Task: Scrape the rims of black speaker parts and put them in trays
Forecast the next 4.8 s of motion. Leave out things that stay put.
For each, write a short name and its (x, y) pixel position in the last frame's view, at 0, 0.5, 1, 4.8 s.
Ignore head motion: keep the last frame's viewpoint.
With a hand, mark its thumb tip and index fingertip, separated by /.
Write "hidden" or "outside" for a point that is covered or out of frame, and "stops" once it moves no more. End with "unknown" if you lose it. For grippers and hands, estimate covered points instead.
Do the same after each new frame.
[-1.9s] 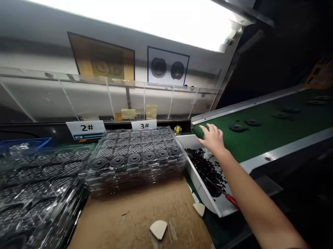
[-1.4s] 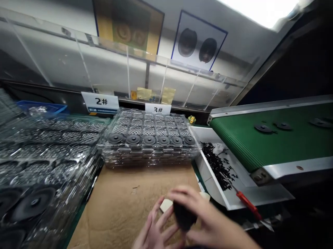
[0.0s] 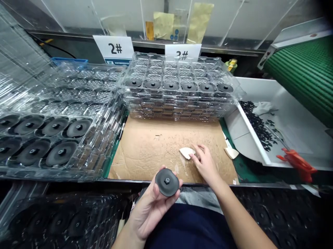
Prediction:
black round speaker part: (167, 182) (162, 170) (172, 187) hidden
cream wedge-shaped scraper: (187, 152) (183, 163) (186, 163) (187, 161)
left hand: (157, 184)/(164, 167) (149, 174)/(158, 158) (160, 196)/(167, 168) (173, 161)/(181, 156)
right hand: (192, 155)/(192, 147) (186, 166)/(181, 156) (188, 165)/(185, 155) (227, 141)/(222, 130)

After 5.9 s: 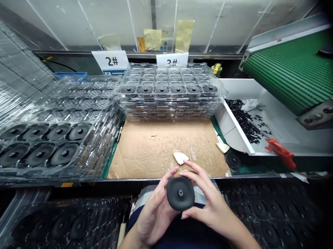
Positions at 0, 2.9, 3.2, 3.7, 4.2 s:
black round speaker part: (327, 51) (240, 101) (182, 173) (175, 187) (160, 179)
right hand: (182, 216)/(181, 174) (247, 109)/(245, 71) (186, 189)/(192, 152) (179, 203)/(181, 170) (174, 177)/(176, 158)

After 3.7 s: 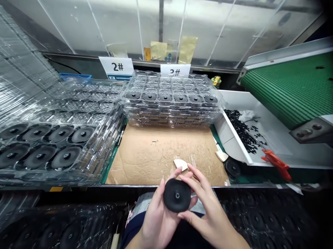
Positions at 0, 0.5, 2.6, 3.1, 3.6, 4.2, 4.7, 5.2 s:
black round speaker part: (177, 195) (158, 182) (190, 170) (188, 171) (186, 172) (185, 171) (180, 173) (175, 174)
cream wedge-shaped scraper: (181, 164) (181, 164) (189, 157) (173, 167) (189, 176) (186, 173) (160, 190) (183, 162)
left hand: (164, 180)/(180, 170) (153, 193)/(158, 173) (175, 184)/(179, 168) unknown
right hand: (182, 212)/(184, 178) (177, 185)/(178, 165) (191, 162)/(185, 155) (192, 178)/(183, 166) (196, 182)/(184, 173) (193, 175)/(187, 167) (181, 195)/(167, 187) (187, 166)/(179, 159)

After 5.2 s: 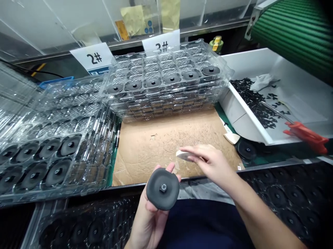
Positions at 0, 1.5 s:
black round speaker part: (163, 188) (168, 197)
cream wedge-shaped scraper: (184, 155) (146, 179)
left hand: (149, 201)/(158, 170) (158, 199)/(178, 179)
right hand: (188, 160)/(178, 154) (170, 185)/(152, 179)

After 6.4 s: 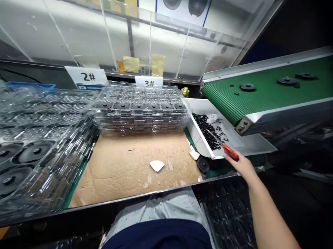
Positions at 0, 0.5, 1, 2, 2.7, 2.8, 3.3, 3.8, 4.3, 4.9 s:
orange-handled screwdriver tool: (229, 151) (237, 188) outside outside outside outside outside outside outside outside
right hand: (224, 155)/(227, 147) (229, 187)/(226, 176) outside outside outside outside outside outside outside outside

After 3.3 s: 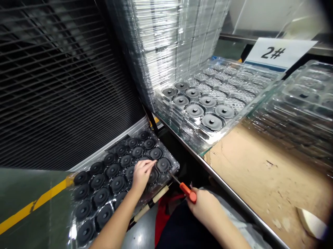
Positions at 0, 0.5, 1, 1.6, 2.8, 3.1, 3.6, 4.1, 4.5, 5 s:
orange-handled screwdriver tool: (187, 191) (180, 203) (182, 202) (183, 201) (187, 202) (186, 201) (186, 202) (184, 209) (182, 213) (181, 215)
left hand: (152, 166)/(153, 162) (152, 190)/(152, 174) (149, 173)/(145, 161) unknown
right hand: (191, 199)/(190, 199) (188, 212)/(185, 210) (187, 211)/(185, 211) (187, 209)/(185, 208) (191, 211)/(188, 214) (190, 208)/(187, 211) (189, 209)/(187, 212) (186, 217)/(185, 220) (185, 221)/(184, 223) (184, 224)/(183, 225)

